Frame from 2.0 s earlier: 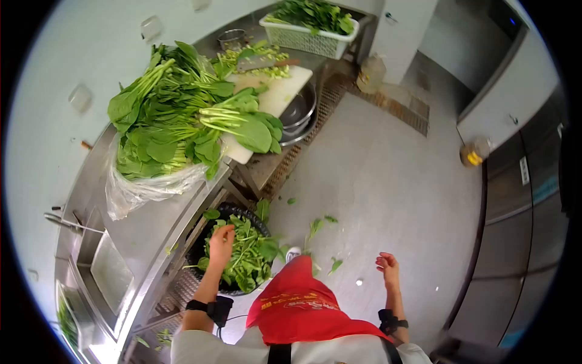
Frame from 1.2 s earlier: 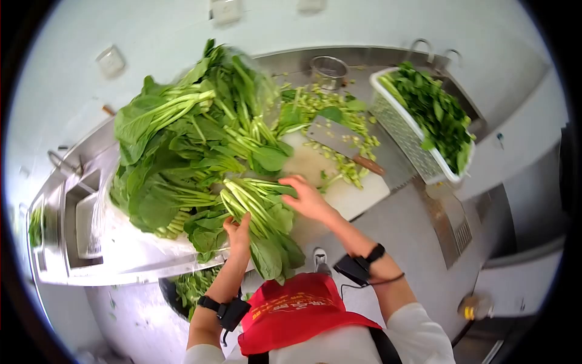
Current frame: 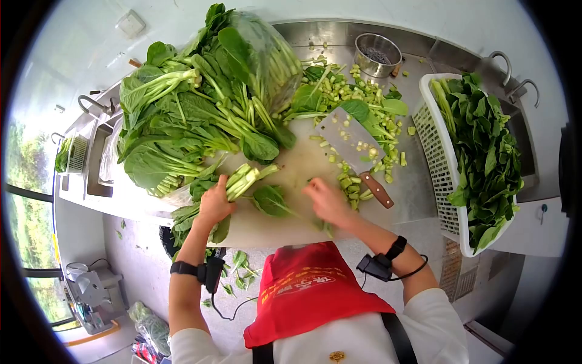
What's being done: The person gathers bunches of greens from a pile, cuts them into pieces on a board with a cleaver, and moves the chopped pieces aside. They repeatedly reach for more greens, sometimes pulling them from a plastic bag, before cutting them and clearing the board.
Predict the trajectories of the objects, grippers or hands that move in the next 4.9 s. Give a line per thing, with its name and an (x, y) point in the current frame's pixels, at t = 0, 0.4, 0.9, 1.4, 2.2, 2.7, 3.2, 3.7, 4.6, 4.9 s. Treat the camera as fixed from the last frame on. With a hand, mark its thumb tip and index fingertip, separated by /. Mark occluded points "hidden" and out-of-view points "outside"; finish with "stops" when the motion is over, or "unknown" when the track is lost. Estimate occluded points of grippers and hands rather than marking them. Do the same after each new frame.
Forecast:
cleaver with wooden handle: (353, 144) (353, 144) (353, 144) (352, 142) (298, 192) (306, 175) (286, 186) (287, 180) (295, 180) (294, 178)
bunch of leafy greens: (218, 196) (216, 193) (205, 203) (237, 211) (238, 205) (241, 213) (243, 214) (198, 216) (131, 190) (95, 181)
left hand: (232, 203)/(225, 176) (230, 194)/(225, 172) (219, 205)/(215, 182) (257, 224)/(266, 204) (269, 218)/(255, 177) (276, 209)/(256, 183) (272, 209)/(259, 191) (203, 216)/(205, 193) (99, 180)/(104, 185) (102, 120)/(97, 109)
right hand: (314, 207)/(305, 193) (273, 212)/(262, 208) (298, 184)/(289, 172) (370, 192)/(372, 177) (310, 229)/(312, 217) (320, 214)/(322, 202) (305, 216)/(307, 211) (306, 203)/(308, 197) (299, 207)/(304, 205) (299, 204)/(304, 202)

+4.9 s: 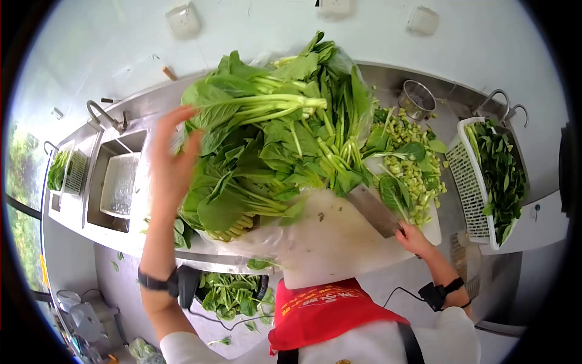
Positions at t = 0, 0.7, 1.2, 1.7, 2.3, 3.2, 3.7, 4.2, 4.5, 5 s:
cleaver with wooden handle: (375, 211) (385, 211) (383, 209) (385, 210) (387, 211) (404, 213) (407, 211) (384, 228) (375, 222) (396, 215)
bunch of leafy greens: (250, 102) (243, 106) (224, 128) (216, 131) (211, 153) (325, 253) (315, 254) (317, 251) (314, 252) (355, 243)
left hand: (197, 134)/(191, 112) (269, 145)/(277, 98) (247, 177)/(272, 115) (249, 170)/(271, 118) (247, 185)/(262, 144) (367, 250)/(362, 220) (355, 254)/(344, 221) (353, 251)/(346, 229) (350, 252)/(351, 223) (377, 242)/(363, 209)
right hand: (397, 232)/(398, 230) (401, 235)/(402, 231) (402, 233)/(403, 230) (403, 234)/(404, 231) (402, 234)/(404, 229) (413, 232)/(415, 229) (419, 235)/(419, 232) (404, 253)/(403, 250) (393, 242)/(392, 235) (406, 234)/(410, 218)

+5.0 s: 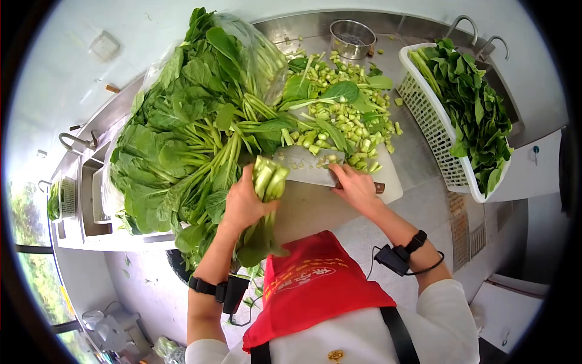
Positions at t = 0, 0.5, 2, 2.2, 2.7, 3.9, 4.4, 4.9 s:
cleaver with wooden handle: (309, 168) (360, 183) stops
bunch of leafy greens: (259, 205) (294, 190) (185, 208) (185, 210) (234, 174) (56, 206) (88, 171) (97, 233)
left hand: (277, 202)/(253, 167) (297, 176)/(278, 145) (167, 182)/(163, 168) (182, 189)/(178, 180) (236, 145)/(230, 130) (35, 243)/(35, 235) (69, 199)/(72, 196) (62, 225)/(66, 222)
right hand: (336, 190)/(334, 169) (310, 160)/(309, 149) (271, 147)/(272, 141) (262, 165)/(269, 150) (250, 150)/(241, 134) (300, 139)/(291, 129) (283, 156)/(280, 156) (249, 146)/(248, 147)

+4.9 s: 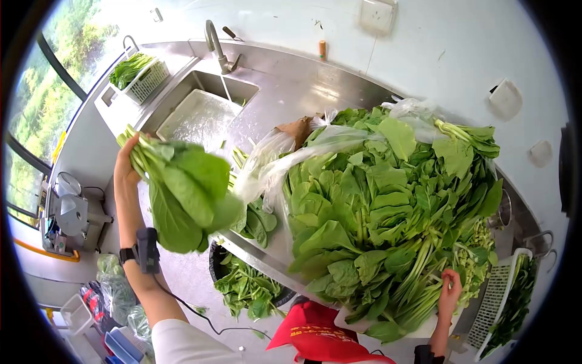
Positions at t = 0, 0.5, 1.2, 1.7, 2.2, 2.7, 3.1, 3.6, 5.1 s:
cleaver with wooden handle: (445, 319) (445, 319) (445, 319) (445, 319) (445, 319) (445, 319) (445, 319) (445, 319) (467, 288)
bunch of leafy greens: (180, 187) (186, 221) (224, 217) (224, 217) (224, 216) hidden hidden hidden hidden
small bunch of leafy greens: hidden hidden hidden hidden hidden hidden (393, 315) (418, 311) (407, 307)
plastic bag heaped with greens: (382, 196) (382, 196) (385, 197) (396, 189) (388, 196) stops
left hand: (135, 134)/(143, 134) (154, 168)/(159, 167) (312, 236)/(299, 204) (354, 222)/(318, 188) (226, 217)/(196, 199) (245, 155)/(232, 148) (276, 261)/(280, 255) (424, 319)/(428, 312) (428, 302)/(426, 288)
right hand: (448, 275)/(445, 274) (450, 287)/(447, 284) (443, 284)/(440, 283) (441, 274)/(437, 274) (429, 273)/(425, 271) (441, 296)/(440, 292) (431, 312)/(433, 311) (447, 315)/(455, 306) (469, 314)/(465, 317)

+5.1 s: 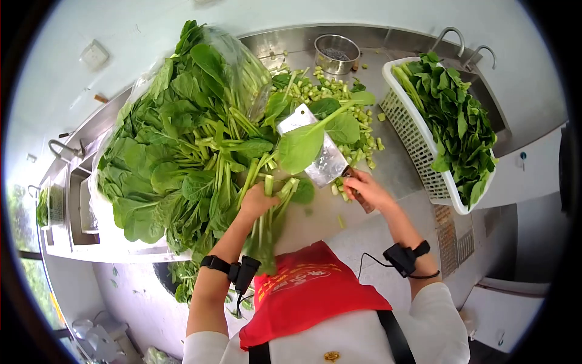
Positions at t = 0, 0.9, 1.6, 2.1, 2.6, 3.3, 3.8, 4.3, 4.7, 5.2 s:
cleaver with wooden handle: (318, 153) (354, 83) (294, 185) (327, 128) (300, 187) (285, 201) (305, 168) (310, 165) stops
small bunch of leafy greens: (266, 218) (234, 206) (211, 221) (246, 229) (239, 235) (243, 234) (228, 219) (120, 259) (115, 249) (112, 229)
left hand: (277, 200)/(269, 188) (249, 191)/(239, 182) (220, 189)/(205, 182) (248, 230)/(243, 208) (265, 220)/(254, 206) (266, 217)/(258, 207) (234, 206)/(228, 183) (76, 256)/(79, 248) (90, 257)/(92, 253) (243, 191)/(244, 187)
right hand: (345, 178)/(346, 185) (380, 119)/(386, 109) (347, 195)/(345, 189) (360, 163)/(364, 154) (345, 202)/(346, 194) (320, 220)/(321, 208) (332, 192)/(334, 183) (333, 191)/(334, 184) (330, 199)/(331, 184) (328, 204)/(332, 198)

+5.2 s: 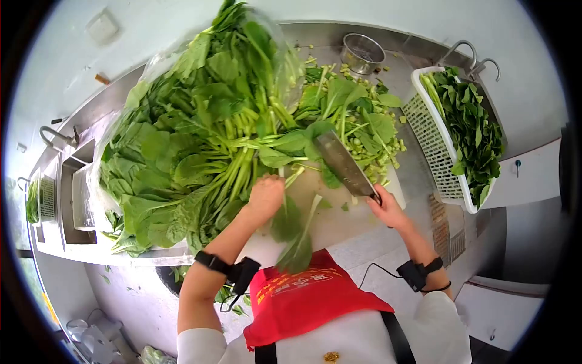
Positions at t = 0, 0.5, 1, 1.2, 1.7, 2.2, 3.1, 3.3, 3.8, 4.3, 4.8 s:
cleaver with wooden handle: (345, 165) (321, 180) (350, 146) (336, 157) (334, 162) (332, 167) (290, 189) (289, 183) (318, 172) stops
single leafy stalk: (286, 205) (289, 202) (264, 165) (204, 198) hidden hidden hidden hidden hidden hidden hidden
bunch of leafy greens: (227, 187) (227, 187) (227, 187) (227, 187) (228, 198) (253, 223) (247, 222) (247, 216) (261, 201) (263, 203) (268, 202)
left hand: (281, 188)/(282, 184) (293, 190)/(284, 181) (272, 168)/(269, 158) (210, 164)/(201, 144) (247, 185)/(234, 168) (284, 211)/(274, 192) (271, 213)/(260, 200) (268, 212)/(255, 196) (230, 174)/(227, 164) (277, 190)/(264, 178) (273, 193)/(269, 179)
right hand: (368, 202)/(371, 196) (352, 210)/(352, 200) (372, 185)/(375, 180) (368, 198)/(369, 192) (365, 190)/(366, 182) (371, 198)/(373, 191) (320, 212)/(322, 205) (319, 206)/(321, 198) (343, 201)/(347, 195) stops

